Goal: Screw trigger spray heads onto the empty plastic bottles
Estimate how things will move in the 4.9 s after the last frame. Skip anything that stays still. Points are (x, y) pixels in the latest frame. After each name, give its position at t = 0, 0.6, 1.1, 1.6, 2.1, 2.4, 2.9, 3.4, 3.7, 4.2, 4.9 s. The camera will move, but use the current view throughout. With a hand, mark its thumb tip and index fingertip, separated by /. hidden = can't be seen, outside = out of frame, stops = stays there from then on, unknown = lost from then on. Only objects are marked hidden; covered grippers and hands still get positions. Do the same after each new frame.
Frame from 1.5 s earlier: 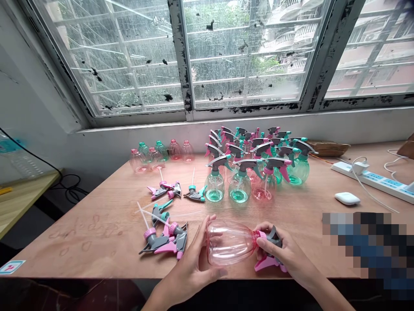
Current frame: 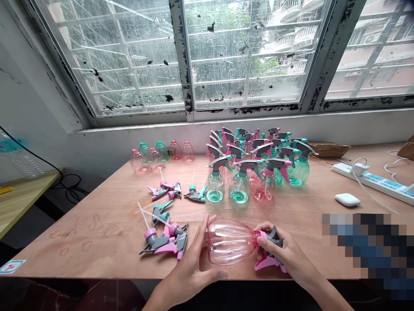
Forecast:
left hand: (225, 271)/(208, 215) (222, 266)/(210, 215) (224, 270)/(209, 216) (224, 273)/(207, 216) (224, 267)/(209, 215) (223, 267)/(209, 216) (224, 267)/(209, 216) (225, 266)/(210, 215) (220, 262)/(209, 215) stops

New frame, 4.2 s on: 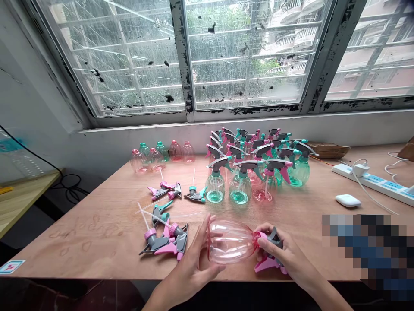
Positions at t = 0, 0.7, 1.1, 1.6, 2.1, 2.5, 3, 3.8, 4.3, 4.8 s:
left hand: (222, 265)/(209, 216) (223, 265)/(208, 214) (225, 269)/(209, 218) (224, 270)/(209, 216) (219, 268)/(210, 217) (224, 272)/(209, 216) (224, 272)/(208, 218) (223, 271)/(207, 215) (223, 269)/(212, 217) (225, 277)/(210, 216)

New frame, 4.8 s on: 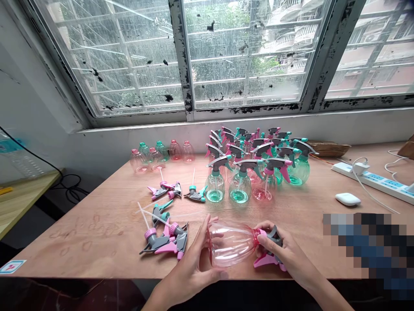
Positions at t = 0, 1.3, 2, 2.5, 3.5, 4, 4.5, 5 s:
left hand: (225, 276)/(209, 215) (222, 269)/(209, 216) (222, 266)/(210, 216) (220, 262)/(210, 216) (222, 266)/(208, 216) (222, 268)/(209, 217) stops

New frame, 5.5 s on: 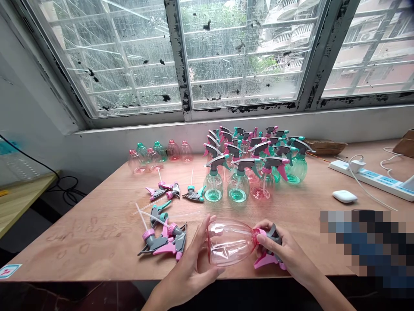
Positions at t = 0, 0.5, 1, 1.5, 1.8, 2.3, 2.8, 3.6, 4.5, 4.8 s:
right hand: (257, 234)/(255, 234) (257, 236)/(254, 236) (256, 237)/(254, 237) (255, 238)/(253, 239) (255, 239)/(253, 240) (254, 240)/(254, 243) (254, 241)/(254, 246) (254, 239)/(255, 242) (254, 242)/(253, 239) (257, 239)/(256, 243)

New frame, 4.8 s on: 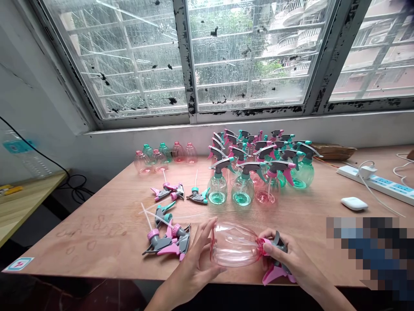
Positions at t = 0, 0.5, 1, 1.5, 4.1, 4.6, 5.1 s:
clear pink plastic bottle: (235, 244) (235, 246) (234, 248) (248, 258) (285, 189) stops
pink and grey trigger spray head: (277, 256) (276, 254) (276, 255) (298, 258) (303, 169) stops
clear pink plastic bottle: (160, 162) (160, 162) (160, 162) (160, 162) (155, 164) (144, 168) (185, 255)
left hand: (225, 268)/(215, 220) (226, 271)/(215, 219) (226, 275)/(215, 223) (235, 297)/(222, 230) (164, 158)/(160, 154) (146, 176)/(139, 162) (169, 229)/(198, 223)
right hand: (262, 243)/(261, 247) (260, 245)/(259, 247) (260, 249)/(259, 251) (281, 255)/(280, 255) unknown

